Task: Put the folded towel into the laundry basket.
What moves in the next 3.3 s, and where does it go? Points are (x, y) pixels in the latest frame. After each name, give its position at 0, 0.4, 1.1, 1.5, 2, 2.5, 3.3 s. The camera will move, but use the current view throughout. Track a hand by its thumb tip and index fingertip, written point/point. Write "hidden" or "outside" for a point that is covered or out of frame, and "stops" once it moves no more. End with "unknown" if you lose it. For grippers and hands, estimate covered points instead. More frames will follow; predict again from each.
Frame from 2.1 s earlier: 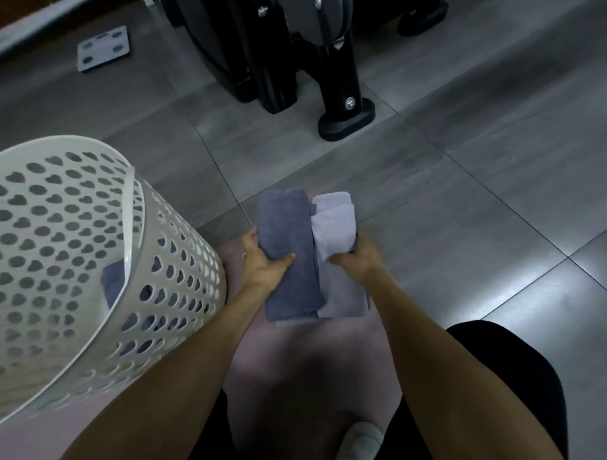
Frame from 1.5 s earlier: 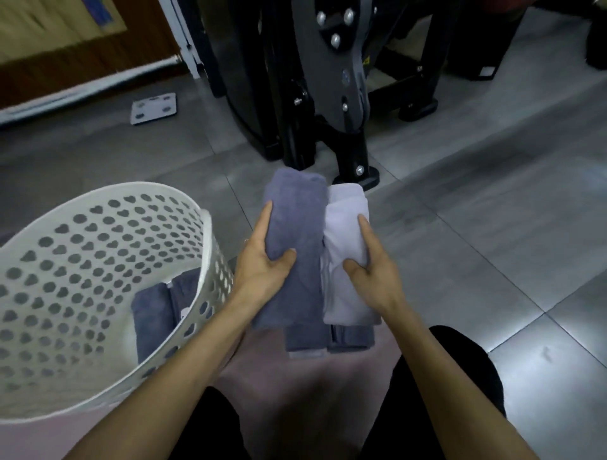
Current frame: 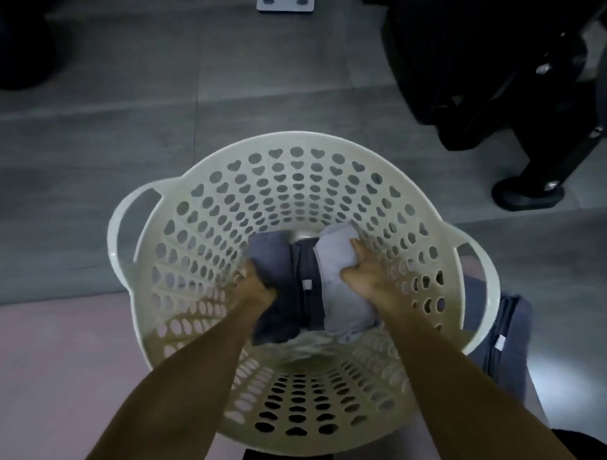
light lavender folded towel: (343, 280) (321, 259) (317, 272) (315, 277) (326, 291) (326, 291) hidden
dark purple folded towel: (474, 318) (474, 318) (474, 318) (474, 318) (474, 318) (474, 318) (464, 337)
left hand: (272, 287)/(249, 260) (284, 302)/(273, 252) (282, 308)/(278, 245) (278, 308)/(280, 249) (309, 303)/(321, 286) (561, 429)/(598, 432) (468, 352)/(453, 340)
right hand: (345, 269)/(355, 237) (327, 254)/(339, 224) (313, 284)/(315, 260) (323, 293)/(326, 258) (382, 317)/(377, 299) (563, 398)/(556, 379) (531, 365)/(523, 358)

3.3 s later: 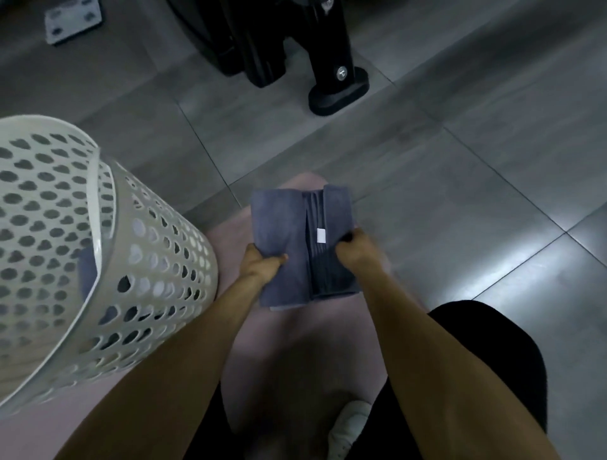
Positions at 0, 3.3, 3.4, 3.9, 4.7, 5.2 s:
dark purple folded towel: (282, 247) (77, 283) (77, 279) (74, 289) (79, 284) (79, 284)
dark purple folded towel with white tag: (332, 242) (104, 249) (97, 246) (68, 240) (121, 259) (128, 254)
left hand: (285, 258)/(276, 256) (61, 267)/(65, 277) (60, 267)/(69, 279) (100, 307)/(75, 257) (118, 293)/(84, 252) (124, 293)/(89, 252)
right hand: (342, 242)/(345, 239) (85, 237)/(104, 207) (81, 236)/(101, 203) (67, 235)/(77, 221) (131, 240)/(132, 212) (129, 251)/(147, 235)

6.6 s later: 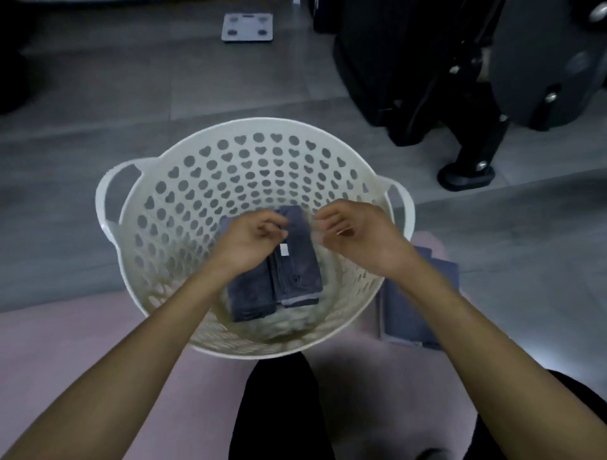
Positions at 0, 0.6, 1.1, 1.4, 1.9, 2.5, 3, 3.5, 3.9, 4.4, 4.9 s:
dark purple folded towel: (405, 299) (405, 299) (408, 291) (404, 288) (402, 288) (408, 291) (406, 290) (441, 289) (487, 246) (248, 239) (242, 242)
dark purple folded towel: (444, 289) (444, 289) (444, 289) (445, 303) (440, 302) (460, 318) (462, 314) (492, 316) (543, 272) (364, 222) (301, 233)
left hand: (282, 235)/(287, 227) (441, 304)/(448, 301) (413, 302)/(388, 283) (407, 300)/(387, 287) (404, 299)/(385, 287) (413, 301)/(391, 287) (412, 301)/(390, 284) (444, 280)/(431, 247) (484, 227)/(472, 173) (235, 226)/(198, 189) (225, 225)/(213, 201)
right hand: (318, 238)/(314, 220) (479, 309)/(481, 306) (474, 318)/(470, 319) (452, 312)/(462, 307) (439, 305)/(447, 308) (466, 323)/(473, 312) (445, 325)/(448, 294) (510, 320)/(512, 291) (569, 282)/(599, 237) (384, 216)/(400, 165) (306, 215)/(309, 189)

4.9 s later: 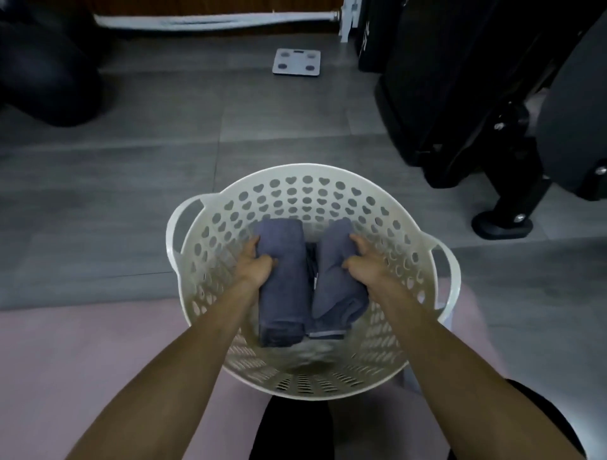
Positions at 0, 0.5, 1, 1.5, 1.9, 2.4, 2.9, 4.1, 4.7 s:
dark purple folded towel: (339, 275) (326, 270) (324, 281) stops
light lavender folded towel: (431, 364) (431, 364) (431, 364) (431, 364) (431, 364) (431, 364) (431, 364) (537, 371) (325, 319)
left hand: (270, 260)/(262, 236) (287, 299)/(287, 255) (289, 302)/(285, 253) (293, 313)/(289, 249) (292, 310)/(284, 250) (302, 272)/(314, 270) (487, 357)/(505, 359) (511, 370)/(508, 350) (316, 306)/(300, 288)
right hand: (346, 260)/(350, 234) (344, 272)/(343, 249) (329, 271)/(338, 268) (325, 304)/(316, 247) (321, 295)/(314, 249) (357, 273)/(353, 258) (519, 355)/(513, 350) (535, 370)/(528, 362) (428, 328)/(415, 322)

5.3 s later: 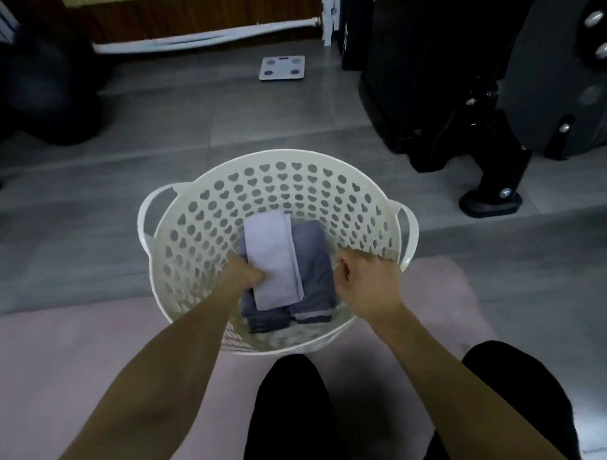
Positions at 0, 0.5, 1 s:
left hand: (269, 271)/(244, 258) (268, 252)/(261, 255) (265, 294)/(272, 237)

